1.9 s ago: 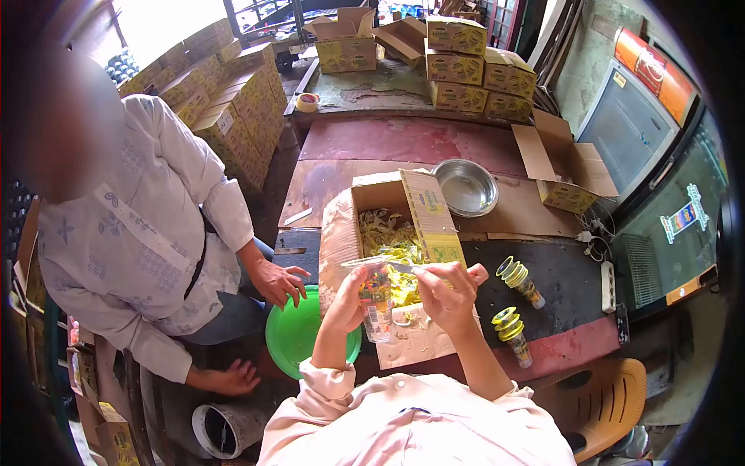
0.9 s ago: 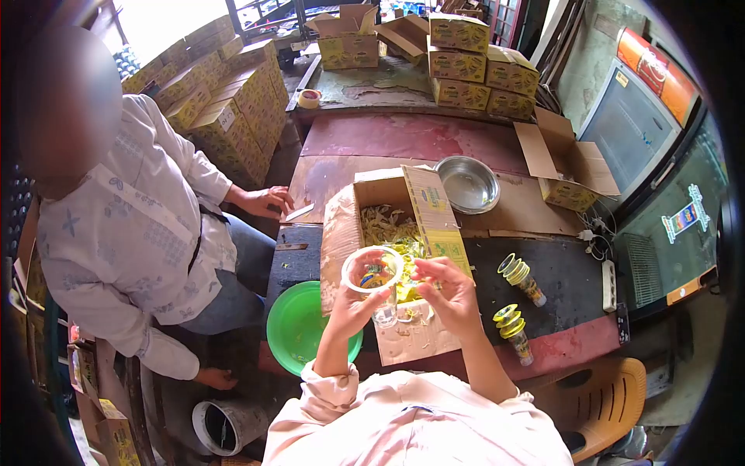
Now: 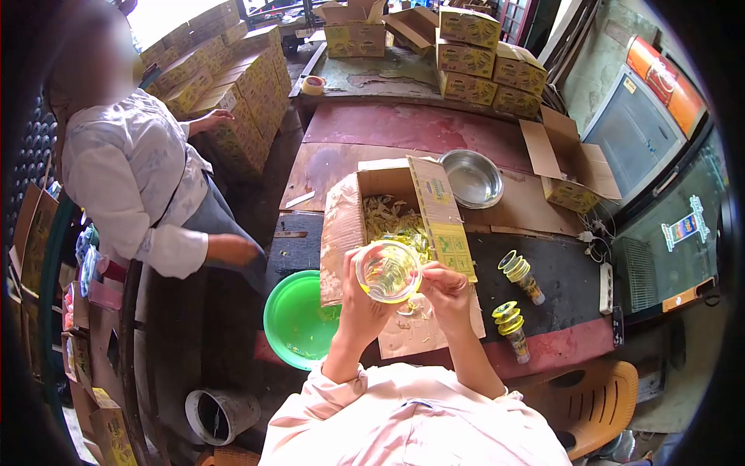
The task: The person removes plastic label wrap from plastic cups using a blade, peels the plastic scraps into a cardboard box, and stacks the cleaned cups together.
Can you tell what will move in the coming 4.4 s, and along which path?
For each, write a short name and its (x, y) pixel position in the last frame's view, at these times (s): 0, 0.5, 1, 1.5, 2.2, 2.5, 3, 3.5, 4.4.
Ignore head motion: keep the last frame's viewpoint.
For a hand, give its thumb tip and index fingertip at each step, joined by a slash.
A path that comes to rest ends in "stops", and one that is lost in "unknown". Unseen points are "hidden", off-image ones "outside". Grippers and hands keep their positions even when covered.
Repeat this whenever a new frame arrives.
clear plastic cup with white rim: (389, 273) (376, 273) (394, 269) (399, 271) (361, 288) (367, 301) (419, 303) (485, 317) (556, 257)
stack of clear cups with pale rims: (521, 276) (521, 276) (521, 276) (521, 276) (521, 276) (521, 276) (521, 276) (521, 276) (545, 275)
left hand: (410, 293)/(377, 248) (399, 288)/(364, 250) (406, 278)/(376, 243) (399, 277)/(383, 246) (336, 271)/(364, 242) (332, 275)/(374, 250) (435, 331)/(404, 262) (490, 330)/(469, 281) (560, 266)/(548, 230)
right hand: (413, 287)/(414, 275) (419, 273)/(408, 242) (411, 248)/(401, 250) (409, 253)/(413, 249) (410, 270)/(407, 242) (421, 267)/(408, 252) (438, 327)/(452, 260) (513, 338)/(544, 314) (547, 288)/(570, 260)

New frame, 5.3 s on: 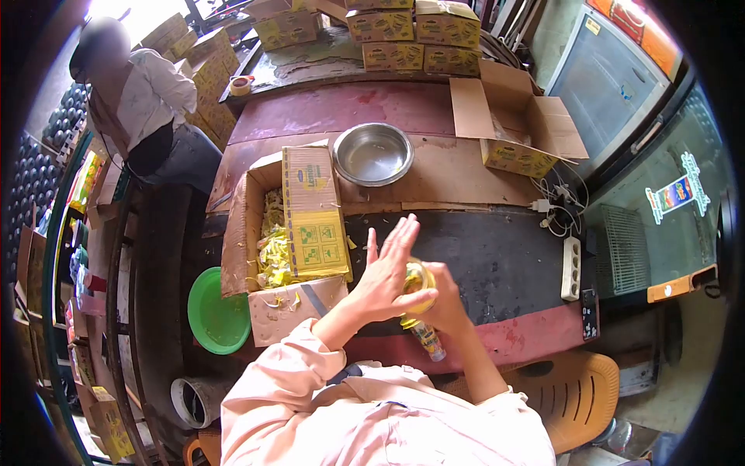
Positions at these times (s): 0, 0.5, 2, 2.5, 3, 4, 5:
stack of clear cups with pale rims: (417, 283) (457, 234) (455, 242) stops
stack of cups with yellow rims: (426, 338) (426, 338) (426, 338) (406, 309) (384, 338) (385, 327) (385, 327)
clear plastic cup with yellow rim: hidden hidden hidden hidden (370, 322) (221, 313) (236, 279)
left hand: (436, 294)/(415, 224) (316, 324)/(276, 286) (253, 330)/(247, 313) (336, 343)/(330, 316) (385, 336)/(350, 299) (244, 315)/(184, 287) (250, 282)/(230, 268)
right hand: (405, 305)/(424, 266) (447, 241)/(478, 219) (351, 311)/(355, 312) (393, 325)/(419, 300) (370, 353)/(392, 325) (218, 306)/(220, 289) (231, 252)/(232, 251)

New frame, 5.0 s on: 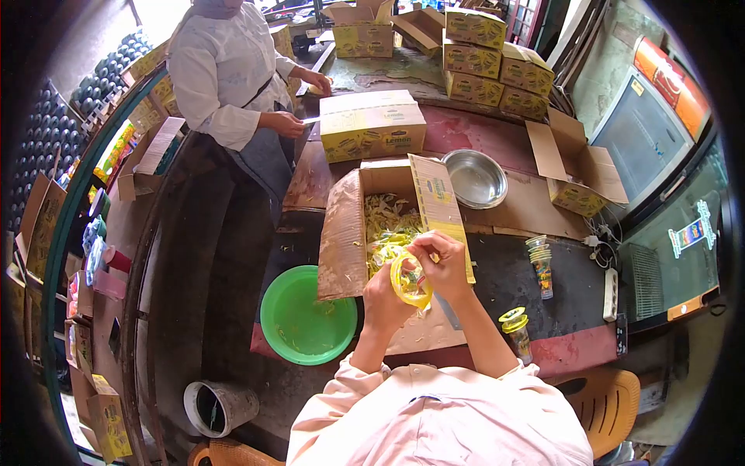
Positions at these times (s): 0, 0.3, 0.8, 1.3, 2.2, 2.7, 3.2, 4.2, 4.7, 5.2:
clear plastic cup with yellow rim: (411, 278) (405, 275) (400, 275) (408, 283) (397, 343) (376, 296) (391, 273) (395, 282) (368, 275) (384, 265)
left hand: (424, 283)/(408, 265) (418, 278)/(399, 260) (414, 280)/(391, 261) (420, 285)/(395, 262) (384, 373)/(407, 357) (390, 326)/(390, 281) (399, 277)/(383, 252) (410, 296)/(399, 271) (391, 283)/(361, 254) (397, 278)/(371, 249)
right hand: (410, 248)/(414, 247) (410, 233)/(412, 235) (403, 263)/(411, 229) (412, 265)/(412, 261) (441, 245)/(441, 246) (406, 248)/(410, 238) (388, 273)/(406, 256) (417, 242)/(426, 242) (418, 246)/(418, 244) (393, 245)/(398, 235)

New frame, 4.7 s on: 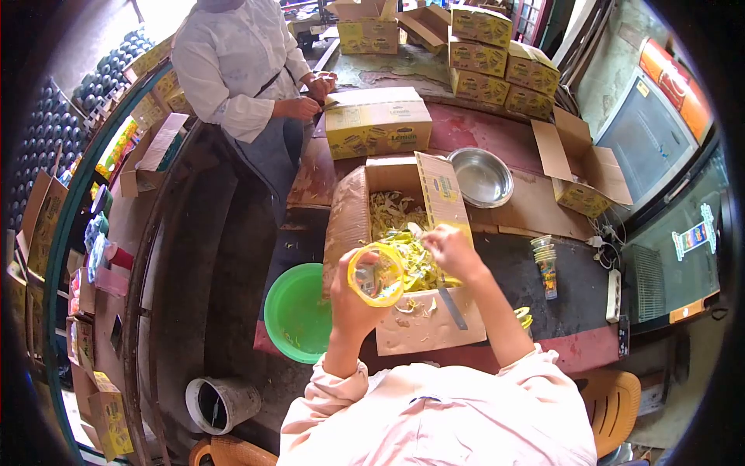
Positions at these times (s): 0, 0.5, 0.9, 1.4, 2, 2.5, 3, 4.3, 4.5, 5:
clear plastic cup with yellow rim: (376, 275) (392, 265) (396, 282) (405, 285) (365, 292) (387, 272) (398, 286) (382, 280) (383, 278) (360, 301)
left hand: (399, 283)/(369, 254) (404, 278)/(379, 249) (416, 305)/(402, 257) (420, 304)/(407, 281) (387, 299)/(371, 278) (396, 287)/(375, 252) (410, 304)/(400, 279) (396, 286)/(380, 260) (396, 283)/(380, 261) (377, 293)/(349, 272)
right hand: (425, 245)/(425, 243) (401, 245)/(406, 235) (390, 273)/(389, 264) (393, 273)/(404, 266) (473, 197)/(468, 209) (390, 263)/(392, 249) (386, 272)/(396, 261) (394, 251)/(395, 239) (386, 248)/(389, 242) (425, 203)/(425, 210)

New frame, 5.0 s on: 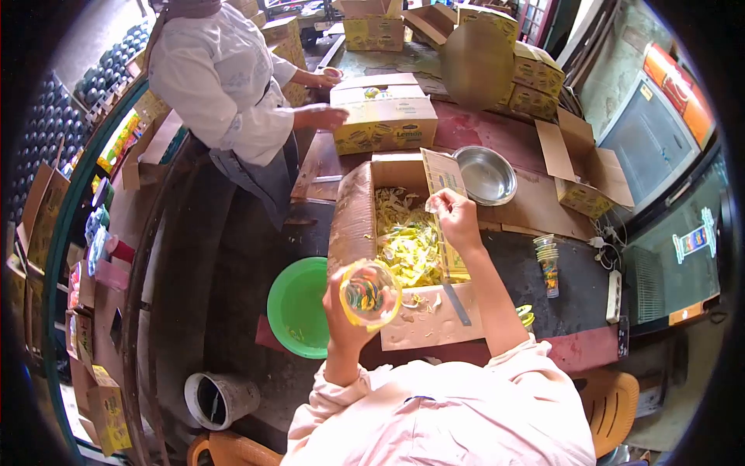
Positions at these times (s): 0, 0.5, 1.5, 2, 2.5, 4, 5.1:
flat metal blade: (456, 304) (456, 304) (467, 314) (507, 289) (435, 297) hidden (466, 318)
clear plastic cup with yellow rim: (369, 294) (370, 296) (391, 298) (408, 307) (403, 312) (413, 310) (364, 294)
left hand: (386, 286)/(359, 264) (398, 302)/(368, 267) (418, 314)/(387, 270) (434, 325)/(399, 275) (433, 326)/(394, 278) (424, 315)/(401, 280) (391, 295)/(351, 267)
right hand: (433, 199)/(432, 205) (419, 238)/(415, 232) (470, 326)/(478, 306) (501, 297)/(506, 293) (445, 298)/(442, 296) (423, 283)/(430, 279) (432, 254)/(415, 243)

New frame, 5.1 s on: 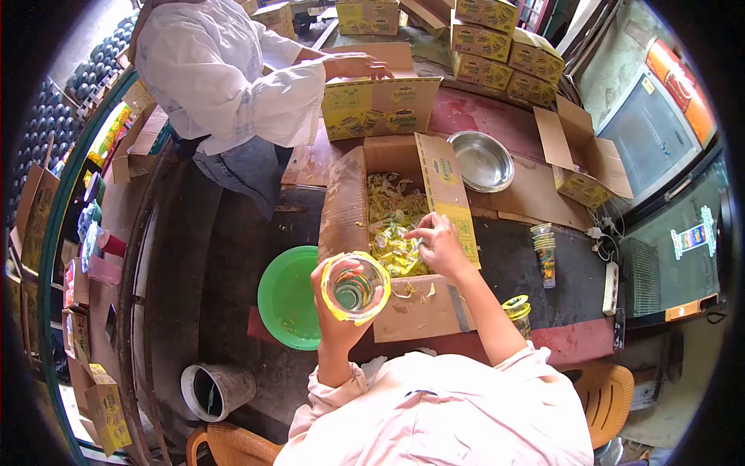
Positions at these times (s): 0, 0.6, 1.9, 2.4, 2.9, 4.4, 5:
flat metal blade: (459, 310) (459, 310) (504, 296) (429, 272) (434, 272) (444, 270) (439, 264)
clear plastic cup with yellow rim: (354, 288) (355, 288) (374, 296) (383, 289) (388, 286) (399, 283) (397, 280)
left hand: (383, 288)/(339, 259) (385, 292)/(344, 259) (410, 312)/(360, 263) (418, 306)/(360, 251) (421, 304)/(368, 249) (428, 316)/(397, 254) (420, 311)/(388, 248)
right hand: (426, 243)/(408, 232) (461, 290)/(460, 281) (496, 302)/(500, 299) (424, 282)/(433, 276) (425, 278)/(433, 274) (434, 282)/(444, 281) (431, 276)/(438, 273)

